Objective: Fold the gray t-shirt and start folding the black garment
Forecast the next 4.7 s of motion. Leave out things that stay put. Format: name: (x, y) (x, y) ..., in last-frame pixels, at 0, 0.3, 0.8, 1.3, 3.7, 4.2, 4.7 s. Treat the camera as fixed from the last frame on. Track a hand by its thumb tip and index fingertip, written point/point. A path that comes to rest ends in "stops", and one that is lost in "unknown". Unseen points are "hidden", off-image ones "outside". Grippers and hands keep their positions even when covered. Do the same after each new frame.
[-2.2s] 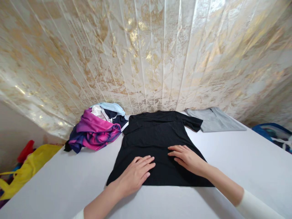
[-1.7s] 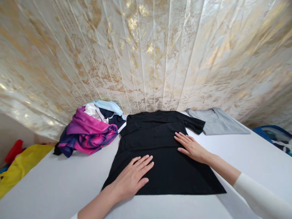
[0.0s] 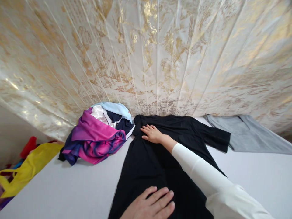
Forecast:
pile of pink, blue and white clothes: (98, 133) (98, 133) (98, 133) (98, 133) (92, 135) (86, 136) (86, 136)
left hand: (163, 217)/(173, 206) (164, 215)/(172, 204) (166, 218)/(174, 207) (153, 207)/(160, 196) (75, 119)/(62, 109) unknown
right hand: (142, 138)/(140, 131) (142, 136)/(140, 128) (135, 145)/(137, 137) (134, 156)/(133, 144) (194, 175)/(185, 162) (199, 176)/(187, 163) (194, 166)/(185, 153)

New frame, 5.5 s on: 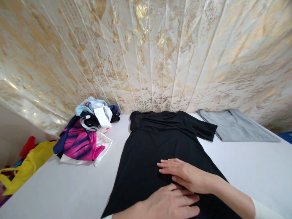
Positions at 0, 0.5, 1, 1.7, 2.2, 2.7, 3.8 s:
left hand: (192, 215)/(197, 210) (194, 218)/(199, 208) outside outside (150, 217)/(160, 210) (125, 150)/(127, 148) (125, 152)/(124, 154)
right hand: (174, 175)/(159, 170) (187, 150)/(177, 142) (198, 151)/(190, 142) (193, 146)/(186, 137) (167, 180)/(152, 177) (148, 186)/(138, 169) (144, 218)/(132, 187)

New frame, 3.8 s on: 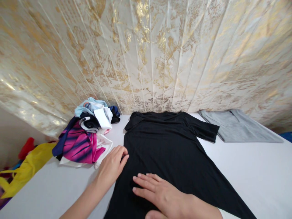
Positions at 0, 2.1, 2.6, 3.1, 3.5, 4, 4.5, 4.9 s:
right hand: outside/(134, 191) (127, 142)/(122, 141) (140, 170)/(134, 157) (134, 162)/(126, 152) outside/(117, 209) outside/(117, 213) outside/(117, 215) (154, 194)/(146, 167)

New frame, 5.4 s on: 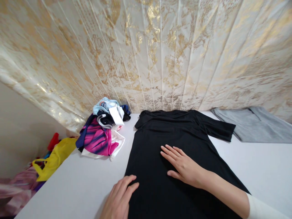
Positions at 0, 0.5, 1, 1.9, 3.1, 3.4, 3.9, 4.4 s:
black t-shirt: (172, 158) (172, 151) (173, 148) (172, 151) (172, 153) (171, 151) (168, 150) (168, 153)
left hand: (121, 198)/(138, 184) (147, 189)/(152, 179) (146, 184)/(153, 175) (131, 143)/(131, 139) (134, 136)/(135, 134) (179, 161)/(185, 164) (245, 215)/(248, 204) outside/(255, 212)
right hand: (167, 170)/(159, 153) (135, 133)/(132, 135) (134, 127)/(134, 129) (151, 181)/(144, 161) (143, 213)/(131, 200) (191, 160)/(184, 147) (199, 127)/(205, 130) (200, 127)/(201, 127)

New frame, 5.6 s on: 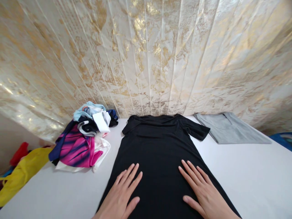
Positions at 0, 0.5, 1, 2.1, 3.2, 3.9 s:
black t-shirt: (158, 161) (158, 161) (158, 161) (159, 155) stops
left hand: (135, 194)/(143, 175) (146, 218)/(155, 190) (137, 216)/(141, 190) (136, 124)/(139, 120) (134, 119)/(133, 120) (135, 150)/(134, 138)
right hand: (185, 196)/(180, 170) (188, 190)/(185, 167) (201, 207)/(198, 181) (177, 123)/(173, 120) (174, 117)/(173, 118) (176, 156)/(174, 140)

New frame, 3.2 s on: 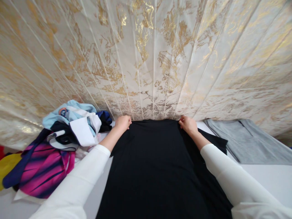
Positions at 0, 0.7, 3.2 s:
left hand: (131, 123)/(131, 125) (130, 170)/(131, 152) outside
right hand: (181, 122)/(180, 123) (186, 179)/(184, 159) (183, 156)/(184, 142)

